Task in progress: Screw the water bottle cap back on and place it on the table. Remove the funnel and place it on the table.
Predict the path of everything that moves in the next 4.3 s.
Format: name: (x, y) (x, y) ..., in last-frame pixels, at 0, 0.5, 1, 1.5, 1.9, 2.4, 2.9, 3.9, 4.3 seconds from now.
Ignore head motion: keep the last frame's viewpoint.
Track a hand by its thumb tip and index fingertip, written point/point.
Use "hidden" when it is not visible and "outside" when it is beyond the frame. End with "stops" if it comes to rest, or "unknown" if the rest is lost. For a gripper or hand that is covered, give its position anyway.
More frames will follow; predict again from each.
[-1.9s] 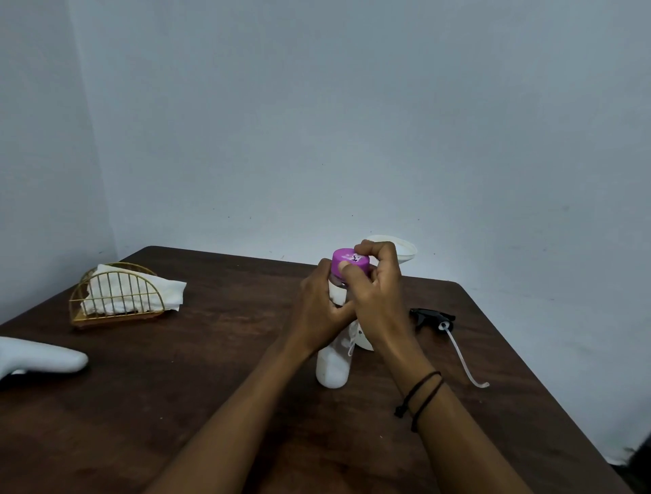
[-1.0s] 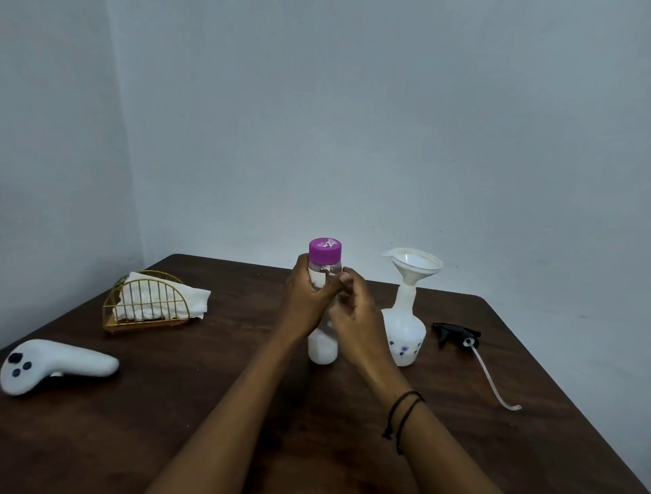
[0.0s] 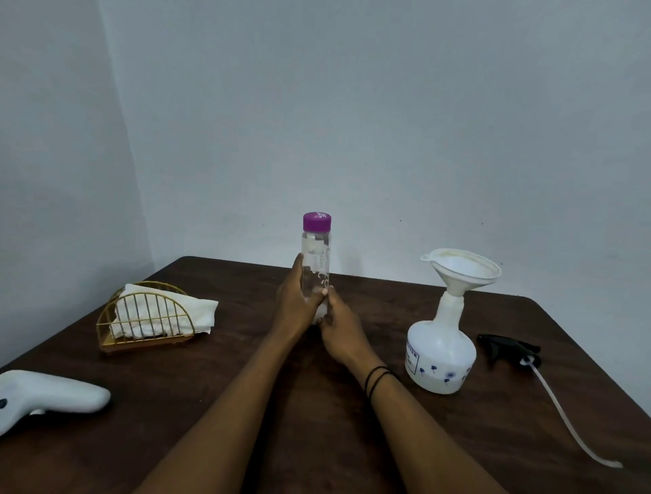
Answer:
white plastic funnel: (463, 272) (463, 272) (463, 272) (470, 274) (479, 263) (462, 231) (387, 283) (385, 308) (364, 315)
white spray bottle: (441, 350) (441, 350) (441, 350) (441, 350) (441, 350) (441, 350) (441, 350) (439, 354) (453, 356)
left hand: (328, 290)/(310, 255) (329, 300)/(310, 274) (376, 256)/(377, 264) (419, 250)/(426, 277) (428, 249)/(437, 266) (409, 216)/(421, 229) (356, 266)/(365, 272) (376, 279)/(382, 303) (458, 342)/(435, 314)
right hand: (323, 319)/(319, 284) (319, 306)/(316, 281) (452, 248)/(451, 235) (479, 296)/(499, 270) (486, 280)/(493, 255) (470, 257)/(477, 220) (442, 296)/(466, 269) (445, 326)/(462, 292) (516, 309)/(506, 298)

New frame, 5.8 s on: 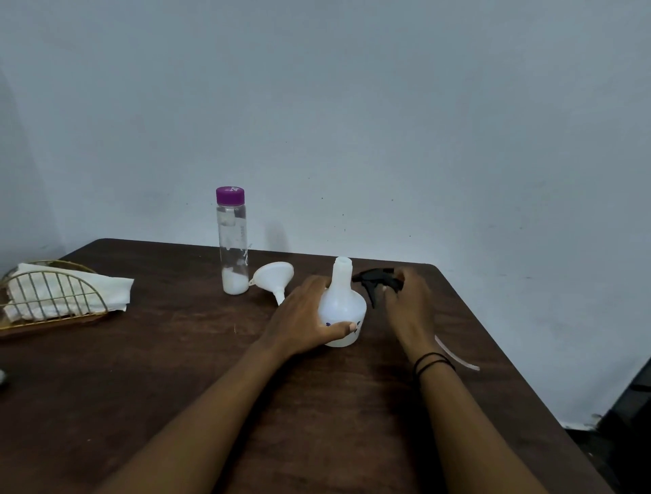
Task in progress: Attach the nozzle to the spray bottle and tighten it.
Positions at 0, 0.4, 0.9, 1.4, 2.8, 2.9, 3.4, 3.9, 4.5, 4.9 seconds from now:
white spray bottle: (343, 308) (344, 307) (343, 307) (344, 307) (337, 318) (335, 319) (336, 320) stops
black spray nozzle with tube: (378, 280) (402, 206) (433, 179) (406, 198) (336, 241) stops
left hand: (353, 321)/(334, 285) (358, 318)/(340, 280) (357, 314)/(338, 282) (357, 315)/(339, 279) (344, 285)/(342, 285) (343, 286)/(344, 283) (342, 288)/(339, 289) (344, 289)/(341, 288) (351, 290)/(336, 287) (352, 290)/(336, 288)
right hand: (389, 287)/(390, 279) (406, 225)/(413, 208) (421, 191)/(439, 175) (397, 216)/(412, 200) (332, 259)/(352, 257) (330, 259)/(353, 256) (332, 261)/(352, 256) (334, 258)/(352, 256) (338, 261)/(332, 258) (334, 259)/(332, 260)

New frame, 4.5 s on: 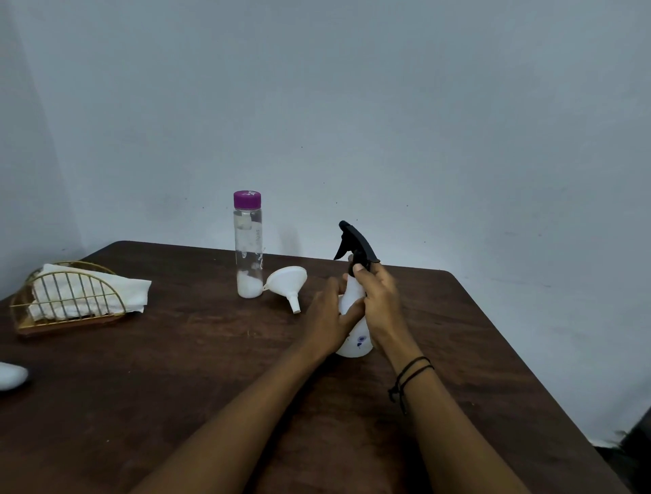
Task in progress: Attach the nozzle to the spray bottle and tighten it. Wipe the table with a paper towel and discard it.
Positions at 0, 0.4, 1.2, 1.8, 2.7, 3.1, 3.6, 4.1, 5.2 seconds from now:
white spray bottle: (355, 324) (357, 330) (358, 341) (355, 343) (421, 356) (543, 461) (531, 439) (437, 347) (417, 318)
black spray nozzle with tube: (356, 243) (361, 246) (358, 247) (357, 247) (396, 255) (405, 359) (404, 343) (433, 259) (427, 250)
left hand: (368, 296)/(352, 293) (369, 296)/(353, 294) (363, 298)/(355, 294) (358, 296)/(352, 283) (281, 292)/(295, 292) (270, 292)/(279, 297) (271, 296)/(276, 303) (291, 303)/(296, 311) (295, 304)/(298, 306)
right hand: (354, 267)/(349, 264) (351, 265)/(349, 266) (347, 267)/(344, 271) (348, 267)/(347, 271) (372, 296)/(366, 292) (399, 420)/(413, 425) (405, 403)/(408, 394) (409, 293)/(406, 285) (344, 297)/(349, 299)

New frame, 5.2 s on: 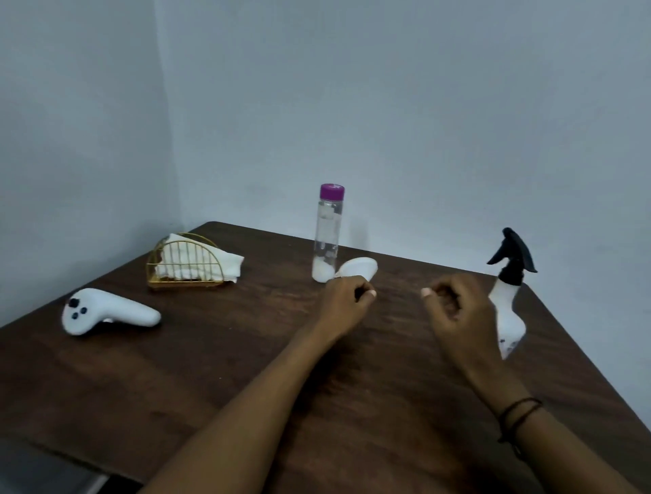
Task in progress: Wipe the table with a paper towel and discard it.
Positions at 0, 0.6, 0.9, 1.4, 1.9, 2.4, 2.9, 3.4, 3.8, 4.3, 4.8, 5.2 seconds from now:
folded white paper towel: (203, 256) (203, 256) (202, 254) (212, 248) (273, 241) (403, 354) (366, 357) (389, 330) (387, 373) (348, 333) (425, 338) (351, 364)
left hand: (372, 291)/(374, 294) (207, 231)/(212, 228) (175, 225)/(172, 221) (182, 232)/(185, 233) (256, 241)/(262, 233) (363, 335)/(372, 338) (351, 322)/(367, 318) (340, 308)/(354, 300) (343, 306)/(355, 299) (338, 302)/(349, 296) (345, 305)/(354, 299) (349, 314)/(358, 308)
right hand: (426, 289)/(431, 292) (248, 261)/(247, 259) (247, 270)/(237, 265) (248, 246)/(247, 245) (307, 230)/(302, 221) (438, 356)/(417, 341) (361, 407)/(362, 356) (380, 361)/(386, 330) (380, 447)/(381, 376) (332, 367)/(336, 335) (401, 367)/(416, 340) (339, 426)/(341, 369)

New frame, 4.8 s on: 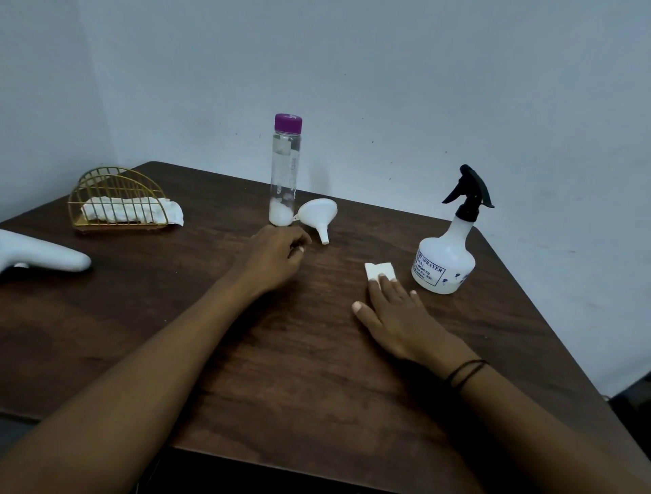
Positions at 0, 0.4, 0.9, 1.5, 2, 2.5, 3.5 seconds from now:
folded white paper towel: (380, 273) (303, 298) (322, 320) (353, 314) (416, 294) (629, 347) (564, 448)
left hand: (301, 245)/(311, 240) (305, 254)/(315, 249) (326, 289)/(336, 288) (330, 303)/(334, 305) (385, 261)/(392, 263) (587, 314)/(585, 318) (625, 395)/(613, 392)
right hand: (356, 303)/(372, 278) (292, 358)/(296, 306) (338, 350)/(318, 317) (375, 338)/(365, 329) (454, 302)/(450, 294) outside (590, 459)/(582, 453)

